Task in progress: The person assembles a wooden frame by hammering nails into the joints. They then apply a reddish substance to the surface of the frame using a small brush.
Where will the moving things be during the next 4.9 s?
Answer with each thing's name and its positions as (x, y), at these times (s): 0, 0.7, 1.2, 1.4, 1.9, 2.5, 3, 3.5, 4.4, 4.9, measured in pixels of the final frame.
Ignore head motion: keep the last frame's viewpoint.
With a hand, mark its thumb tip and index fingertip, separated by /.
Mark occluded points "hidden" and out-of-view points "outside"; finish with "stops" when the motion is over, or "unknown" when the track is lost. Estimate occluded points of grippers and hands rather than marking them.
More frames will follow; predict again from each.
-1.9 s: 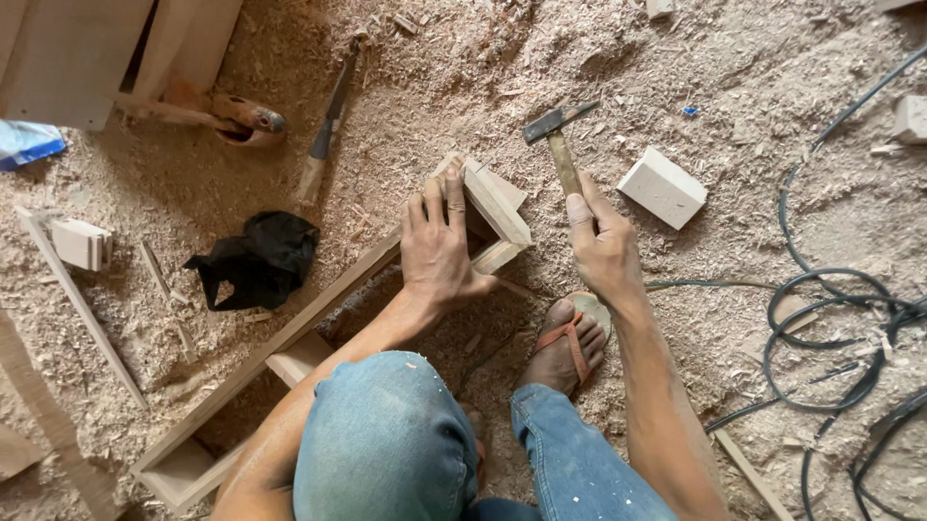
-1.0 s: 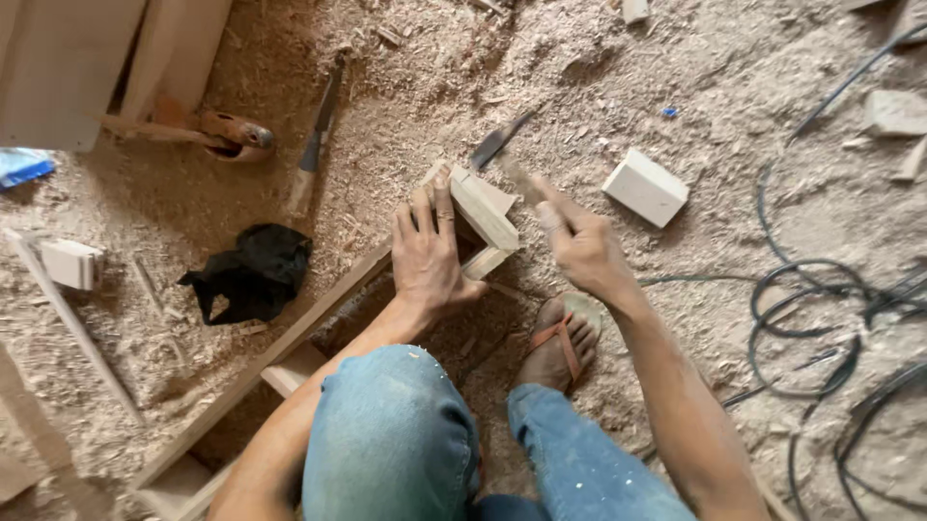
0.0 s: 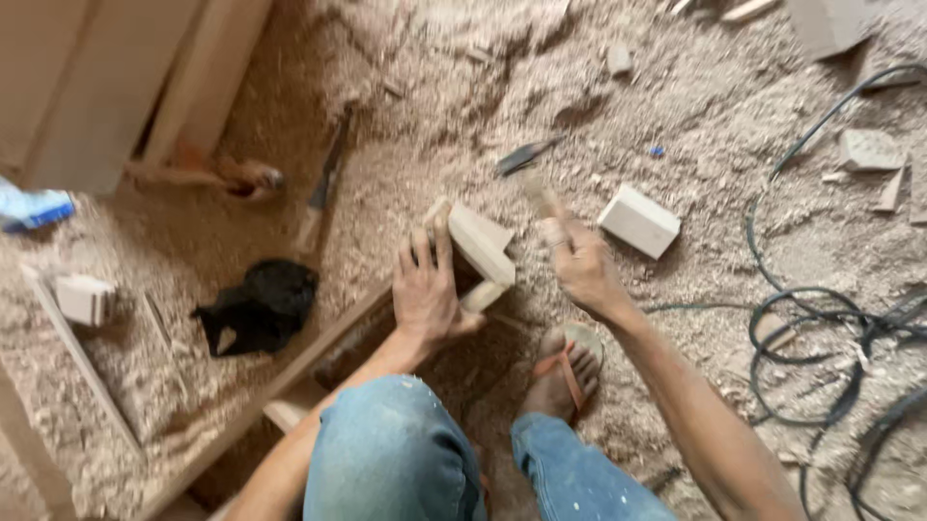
hammer with wooden handle: (542, 200) (527, 239) (518, 221) (520, 227) (554, 272) (634, 245) (567, 209) (538, 258) (583, 285) (582, 279)
long wooden frame: (309, 388) (309, 383) (306, 390) (308, 389) (307, 387) (306, 382) (309, 386) (309, 386) (313, 389) (335, 378)
left hand: (478, 317)/(430, 218) (482, 320)/(415, 234) (489, 318)/(415, 233) (491, 322)/(417, 231) (489, 315)/(416, 234) (482, 316)/(417, 233) (485, 315)/(417, 231) (487, 310)/(412, 232) (276, 411)/(290, 334) (332, 385)/(296, 327)
right hand: (555, 222)/(547, 184) (541, 271)/(544, 236) (528, 251)/(520, 219) (537, 257)/(527, 225) (580, 304)/(577, 269) (632, 290)/(652, 252) (569, 250)/(577, 212) (550, 290)/(550, 253) (567, 320)/(587, 284) (565, 313)/(584, 279)

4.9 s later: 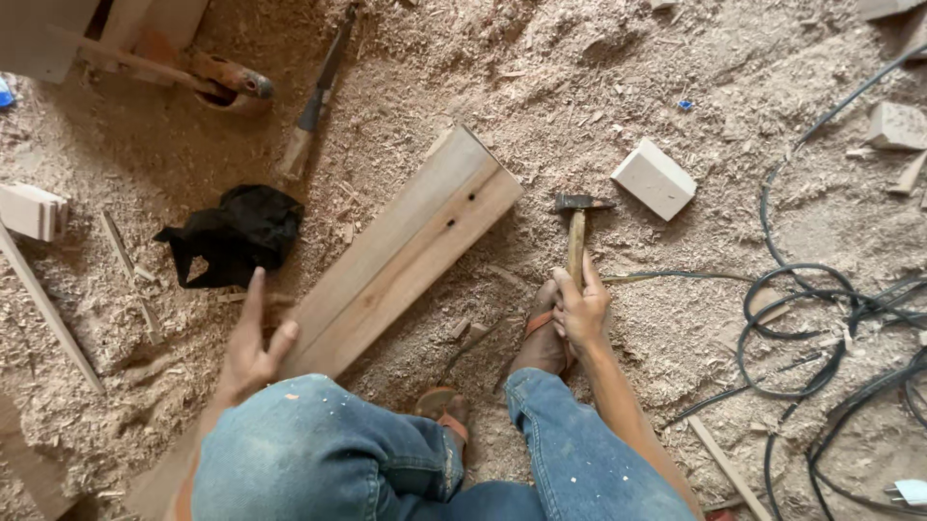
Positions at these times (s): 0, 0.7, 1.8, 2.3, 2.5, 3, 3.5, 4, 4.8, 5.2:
hammer with wooden handle: (577, 242) (573, 250) (576, 251) (574, 254) (573, 251) (575, 261) (605, 238) (600, 207) (621, 194) (597, 203)
small metal nail: hidden hidden hidden hidden hidden (509, 180) (518, 197) (530, 200) (522, 199) (522, 199)
left hand: (316, 337)/(278, 277) (347, 378)/(338, 339) (215, 279)/(203, 279) (180, 310)/(173, 310) (208, 251)/(198, 249) (514, 192)/(505, 189) (528, 194)/(515, 192) (533, 203)/(523, 201) (497, 222)/(482, 171) (491, 249)/(482, 168)
right hand: (558, 275)/(578, 243) (556, 283)/(578, 252) (555, 284)/(577, 252) (557, 286)/(576, 253) (555, 286)/(573, 252) (561, 294)/(577, 260) (596, 277)/(614, 236) (619, 235)/(608, 204) (626, 233)/(632, 206) (615, 244)/(616, 216)

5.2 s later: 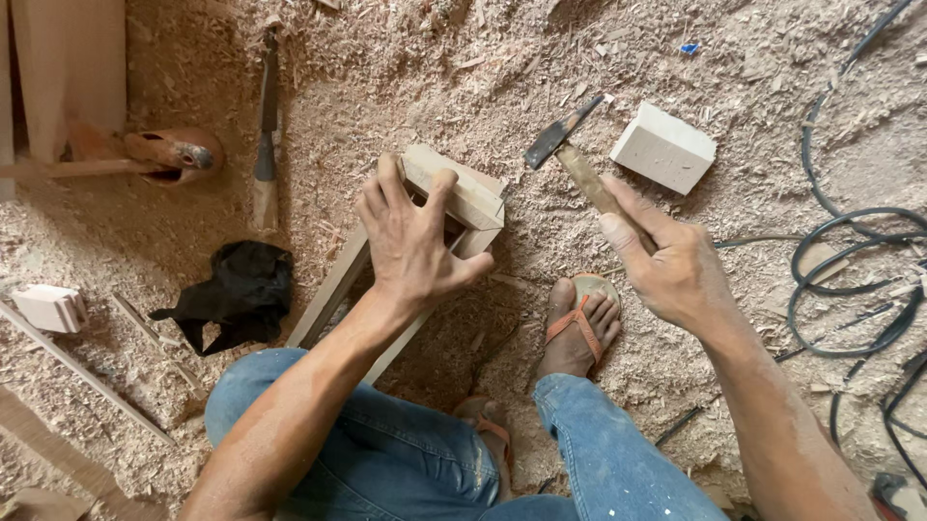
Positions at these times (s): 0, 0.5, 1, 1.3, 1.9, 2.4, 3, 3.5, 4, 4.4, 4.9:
hammer with wooden handle: (588, 179) (803, 51) (577, 207) (580, 226) (565, 245) (552, 230) (560, 284) (552, 287) (551, 285) (554, 281) (555, 278)
left hand: (481, 256)/(445, 176) (485, 250)/(447, 184) (483, 245)/(450, 171) (486, 247)/(452, 176) (486, 254)/(460, 182) (484, 249)/(456, 175) (221, 320)/(216, 314) (252, 287)/(238, 298) (255, 300)/(249, 305) (227, 296)/(218, 300) (172, 275)/(172, 289)
right hand: (616, 228)/(615, 187) (775, 100)/(812, 35) (612, 206)/(596, 155) (655, 215)/(637, 180) (597, 248)/(579, 213) (591, 262)/(584, 223) (554, 321)/(563, 299) (545, 323)/(555, 291) (546, 320)/(560, 281) (548, 317)/(561, 280) (552, 313)/(562, 280)

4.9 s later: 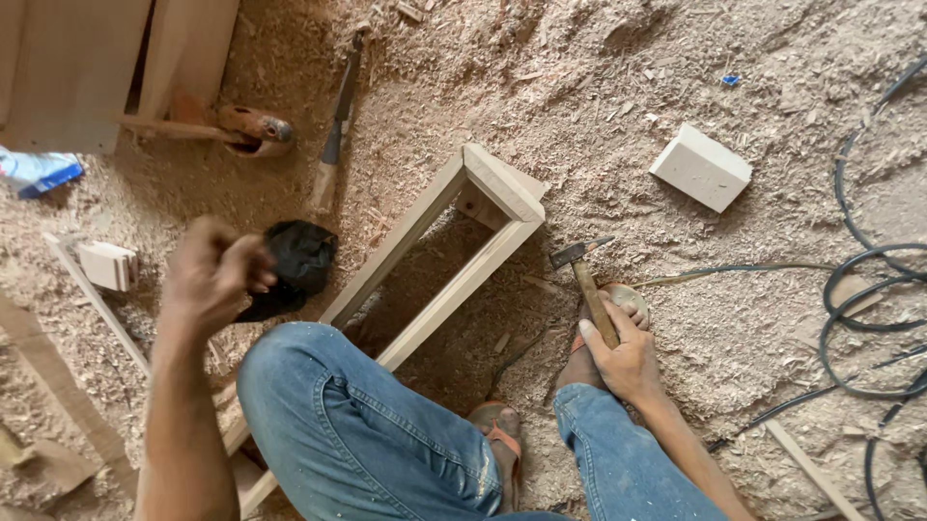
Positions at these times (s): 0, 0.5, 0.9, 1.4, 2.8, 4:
hammer with wooden handle: (591, 292) (599, 296) (619, 266) (607, 136) (552, 161) (546, 153)
left hand: (248, 236)/(244, 249) (486, 129)/(480, 130) (483, 141)/(474, 144) (482, 148)/(477, 148) (481, 156)/(481, 153) (504, 271)/(427, 172)
right hand: (585, 325)/(597, 296) (596, 332)/(608, 302) (616, 302)/(620, 282) (625, 187)/(617, 157) (581, 203)/(576, 163) (598, 181)/(599, 137)

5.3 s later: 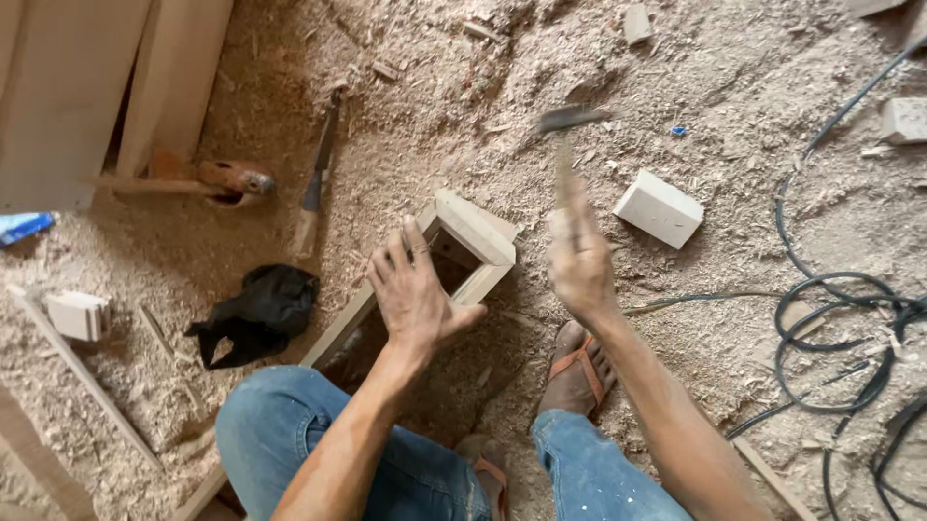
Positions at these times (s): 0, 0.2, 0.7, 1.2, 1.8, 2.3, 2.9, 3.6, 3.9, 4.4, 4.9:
hammer with wooden handle: (566, 177) (538, 181) (508, 206) (491, 209) (540, 156) (508, 183) (485, 207) (483, 203) (493, 205) (494, 197) (525, 220)
long wooden frame: (343, 368) (344, 373) (334, 381) (328, 381) (321, 369) (324, 377) (319, 383) (319, 382) (318, 390) (308, 405) (302, 407)
left hand: (477, 308)/(404, 223) (477, 310)/(404, 223) (487, 311)/(407, 224) (491, 315)/(403, 224) (496, 301)/(393, 225) (488, 293)/(384, 238) (489, 286)/(379, 239) (495, 288)/(385, 236) (489, 284)/(383, 236) (489, 289)/(378, 239) (408, 291)/(352, 227)
right hand: (555, 223)/(567, 176) (532, 233)/(515, 191) (529, 227)/(518, 189) (537, 223)/(528, 176) (539, 197)/(538, 170) (527, 210)/(516, 191) (503, 227)/(491, 198) (509, 223)/(499, 198) (513, 225)/(500, 199) (512, 231)/(499, 201) (538, 254)/(532, 218)

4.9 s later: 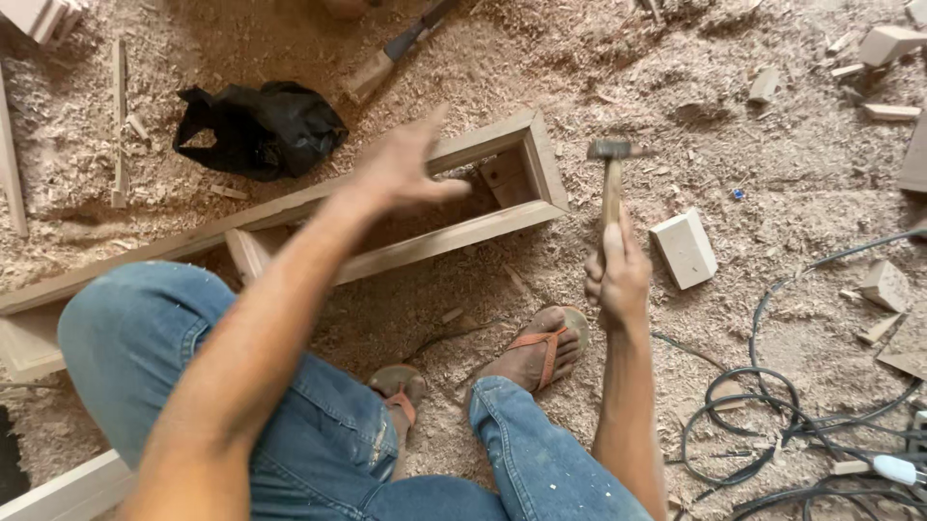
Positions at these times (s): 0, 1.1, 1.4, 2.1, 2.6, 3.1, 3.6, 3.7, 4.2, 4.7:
hammer with wooden handle: (613, 192) (627, 217) (606, 228) (597, 224) (600, 222) (608, 233) (608, 214) (610, 216) (651, 176) (578, 117)
long wooden frame: (282, 246) (308, 229) (322, 217) stops
small metal nail: hidden hidden hidden hidden hidden (170, 66) (503, 76) (514, 61) (528, 70) hidden
left hand: (459, 195)/(437, 104) (368, 253)/(402, 147) (302, 132)/(283, 130) (283, 133)/(267, 121) (246, 98)/(227, 88) (176, 70)/(170, 54) (499, 93)/(496, 96) (512, 77)/(509, 80) (524, 76)/(523, 74) (513, 86)/(521, 85)
right hand: (612, 225)/(612, 195) (616, 256)/(631, 229) (596, 265)/(608, 237) (588, 260)/(604, 238) (589, 260)/(604, 236) (593, 268)/(609, 241) (593, 260)/(611, 227) (593, 261)/(611, 226) (626, 232)/(668, 188) (581, 193)/(603, 141)

